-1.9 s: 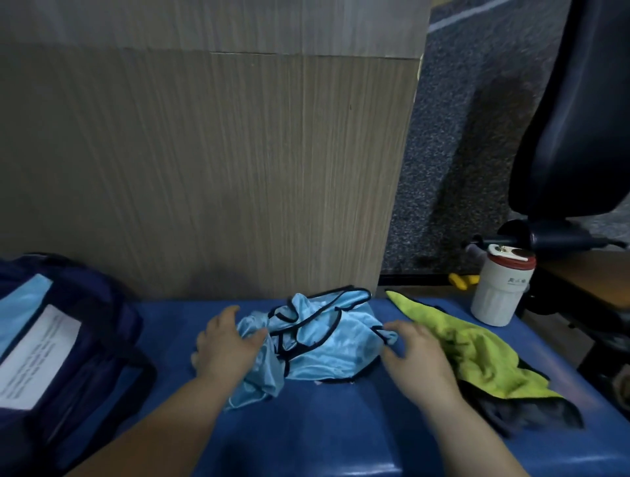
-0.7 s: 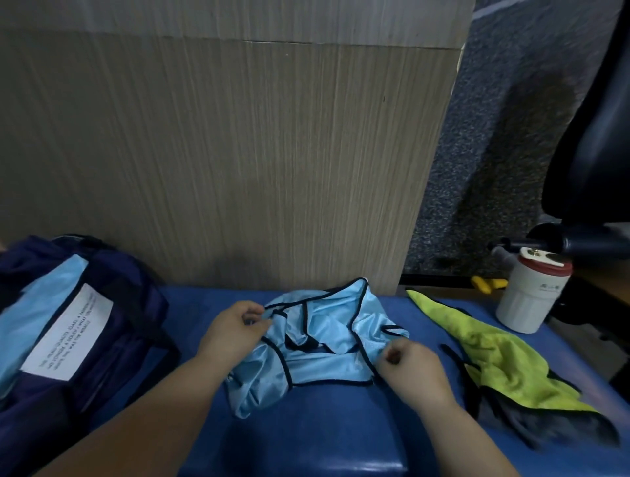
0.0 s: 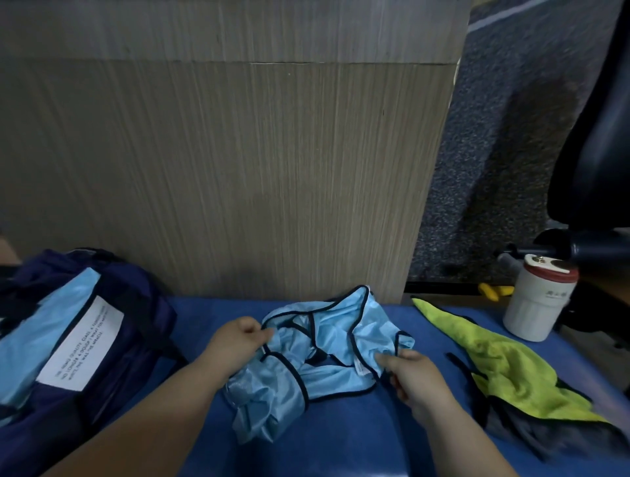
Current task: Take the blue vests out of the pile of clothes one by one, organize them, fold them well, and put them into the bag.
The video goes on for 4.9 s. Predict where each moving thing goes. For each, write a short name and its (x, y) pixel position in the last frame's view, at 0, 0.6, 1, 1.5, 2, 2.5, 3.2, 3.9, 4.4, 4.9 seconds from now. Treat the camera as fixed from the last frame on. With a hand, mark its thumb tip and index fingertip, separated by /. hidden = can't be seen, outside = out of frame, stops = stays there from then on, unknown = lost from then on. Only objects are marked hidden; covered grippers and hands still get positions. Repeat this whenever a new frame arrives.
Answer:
light blue vest with black trim: (317, 354) (344, 354) (340, 380) (341, 378) (339, 380) (305, 371) (202, 245) (70, 110) (102, 107) (69, 72)
left hand: (273, 329)/(260, 342) (239, 280)/(233, 287) (312, 308)/(310, 327) (322, 339)/(330, 305) (331, 326)/(314, 295) (299, 298)/(305, 267) outside unknown
right hand: (374, 359)/(385, 365) (534, 310)/(532, 311) (380, 336)/(383, 315) (357, 342)/(348, 346) (353, 351)/(345, 324) (321, 312)/(322, 282) outside outside unknown

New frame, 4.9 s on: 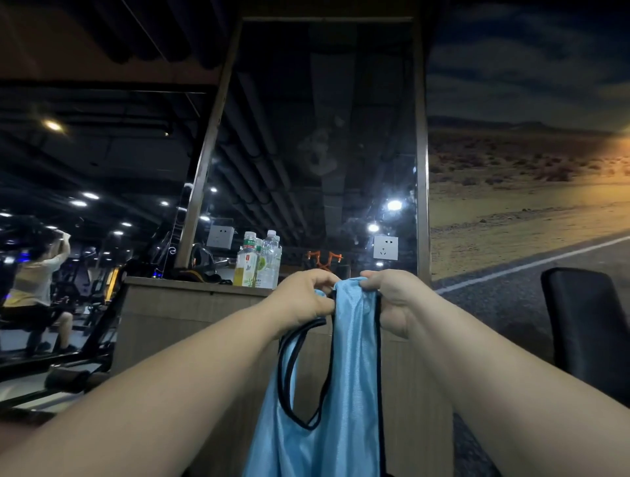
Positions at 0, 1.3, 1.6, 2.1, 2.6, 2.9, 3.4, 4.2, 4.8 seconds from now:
light blue vest with black trim: (337, 408) (343, 424) (352, 428) (341, 421) (337, 427) (310, 416) (299, 438) (311, 442) (309, 440)
left hand: (341, 305)/(348, 292) (251, 287)/(247, 282) (249, 281)/(250, 275) (338, 279)/(338, 272) (366, 301)/(345, 289) (330, 287)/(336, 281) (254, 274)/(258, 274) (238, 280)/(242, 281) (321, 292)/(308, 297)
right hand: (363, 289)/(352, 279) (438, 268)/(435, 275) (440, 271)/(441, 278) (332, 290)/(326, 296) (331, 267)/(332, 284) (337, 287)/(329, 275) (403, 293)/(397, 291) (430, 328)/(441, 327) (360, 310)/(362, 305)

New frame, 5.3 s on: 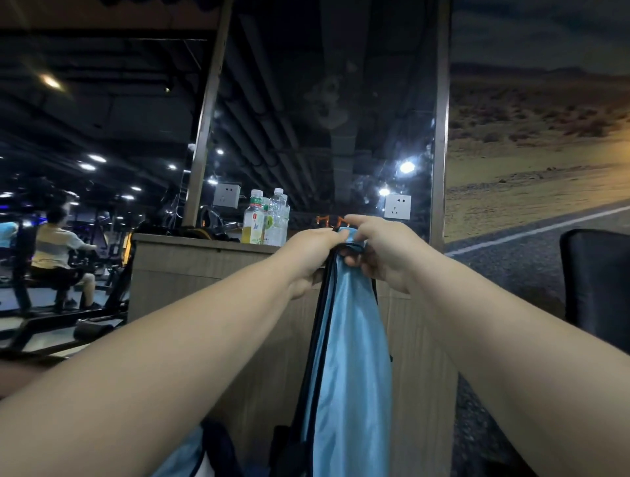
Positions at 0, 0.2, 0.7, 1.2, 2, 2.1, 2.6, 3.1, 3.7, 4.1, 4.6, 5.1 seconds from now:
light blue vest with black trim: (349, 374) (353, 377) (352, 383) (345, 381) (345, 412) (346, 408) (339, 420) (346, 415) (342, 417) (334, 432) (332, 459) outside
left hand: (347, 234)/(356, 239) (336, 229)/(350, 236) (348, 293)/(351, 251) (341, 298)/(352, 293) (338, 342)/(346, 337) (343, 346)/(339, 339) (332, 370)/(328, 354) (315, 389)/(321, 381) (305, 396)/(313, 371) (326, 410)/(321, 388) (254, 439)/(274, 438) (240, 440)/(234, 444)
right hand: (359, 242)/(340, 219) (350, 261)/(317, 230) (330, 240)/(341, 241) (360, 236)/(371, 242) (349, 338)/(334, 314) (353, 318)/(349, 320) (347, 321)/(370, 312) (383, 304)/(402, 303) (409, 310)/(419, 314) (411, 320)/(417, 323) (411, 382)/(441, 376) (407, 453)/(434, 430)

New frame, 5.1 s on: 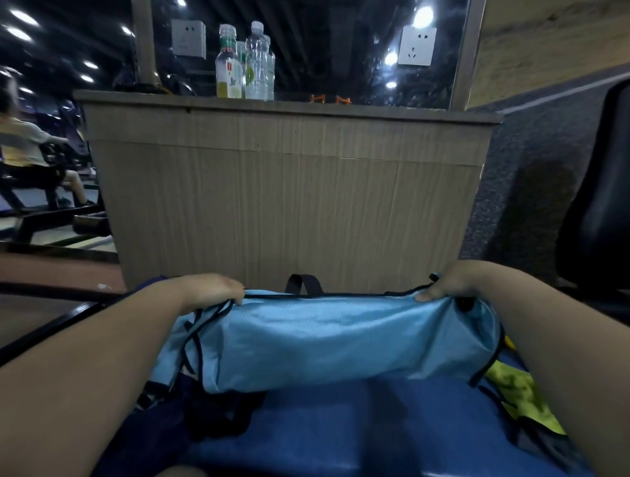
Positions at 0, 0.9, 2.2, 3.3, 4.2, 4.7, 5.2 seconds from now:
light blue vest with black trim: (330, 339) (357, 408) (362, 397) (336, 393) (338, 394) (413, 399) (418, 397)
left hand: (240, 303)/(234, 306) (356, 378)/(358, 376) (399, 391)/(399, 376) (392, 384)/(403, 386) (412, 383)/(411, 356) (405, 390)/(406, 369) (394, 356)/(400, 363)
right hand: (410, 307)/(435, 289) (455, 380)/(484, 397) (468, 339)/(463, 330) (411, 386)/(427, 391) (411, 412)/(413, 399) (490, 363)/(464, 351) (453, 359)/(431, 341)

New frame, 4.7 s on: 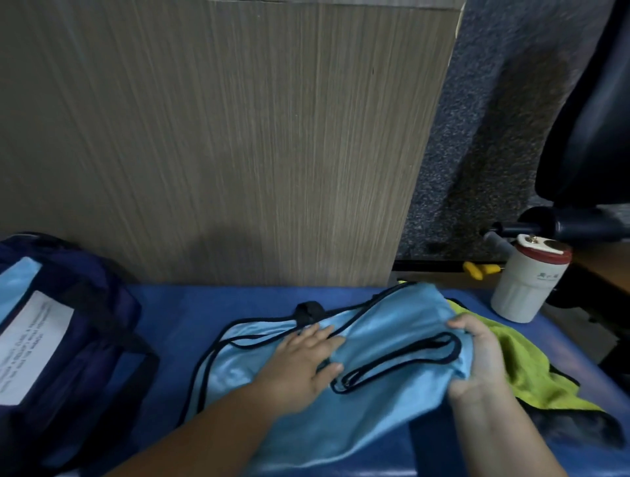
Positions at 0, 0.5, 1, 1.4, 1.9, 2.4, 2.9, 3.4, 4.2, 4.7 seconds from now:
light blue vest with black trim: (345, 379) (350, 376) (319, 384) (312, 376) (305, 364) (300, 369) (296, 373) (297, 371) (303, 351) (303, 352)
left hand: (340, 361)/(345, 331) (326, 319)/(335, 326) (316, 329)/(318, 325) (268, 340)/(273, 325) (290, 363)/(280, 325) (256, 366)/(276, 338) (216, 375)/(242, 376) (229, 398)/(256, 374) (239, 362)/(216, 379) (235, 375)/(264, 362)
right hand: (449, 332)/(415, 312) (396, 330)/(373, 299) (298, 355)/(295, 315) (324, 346)/(320, 307) (315, 371)/(321, 322) (326, 383)/(327, 330) (361, 383)/(328, 387) (340, 414)/(331, 398) (353, 353)/(378, 374) (343, 373)/(347, 366)

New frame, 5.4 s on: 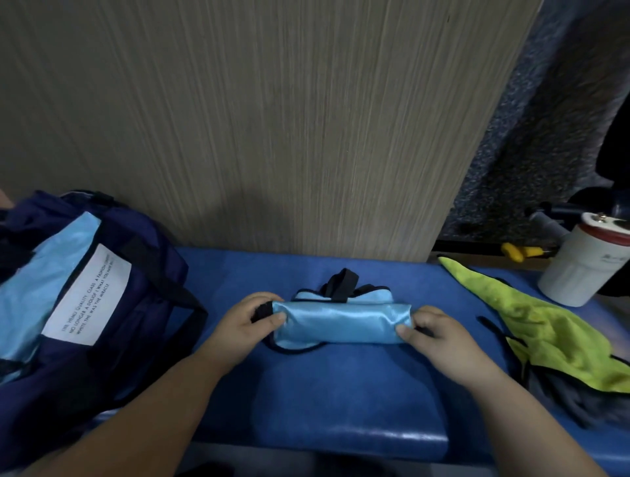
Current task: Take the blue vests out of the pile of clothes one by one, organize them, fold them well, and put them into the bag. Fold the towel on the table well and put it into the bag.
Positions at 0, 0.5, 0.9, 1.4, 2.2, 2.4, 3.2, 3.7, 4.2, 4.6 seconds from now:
light blue vest with black trim: (341, 320) (341, 319) (349, 327) (348, 324) (53, 242) outside (8, 283) outside (37, 257) (37, 257)
left hand: (285, 316)/(285, 308) (285, 302)/(286, 296) (304, 327)/(312, 314) (299, 344)/(317, 311) outside/(23, 279) outside (43, 271)/(58, 246) (85, 236)/(94, 246) (381, 326)/(369, 325) (407, 320)/(396, 320)
right hand: (396, 328)/(414, 343) (398, 308)/(422, 334) (398, 315)/(415, 341) (381, 309)/(386, 313) (157, 212)/(158, 217) (49, 192)/(80, 197) (80, 239)/(88, 235) (115, 263)/(118, 253) (401, 329)/(395, 316) (451, 319)/(460, 296)

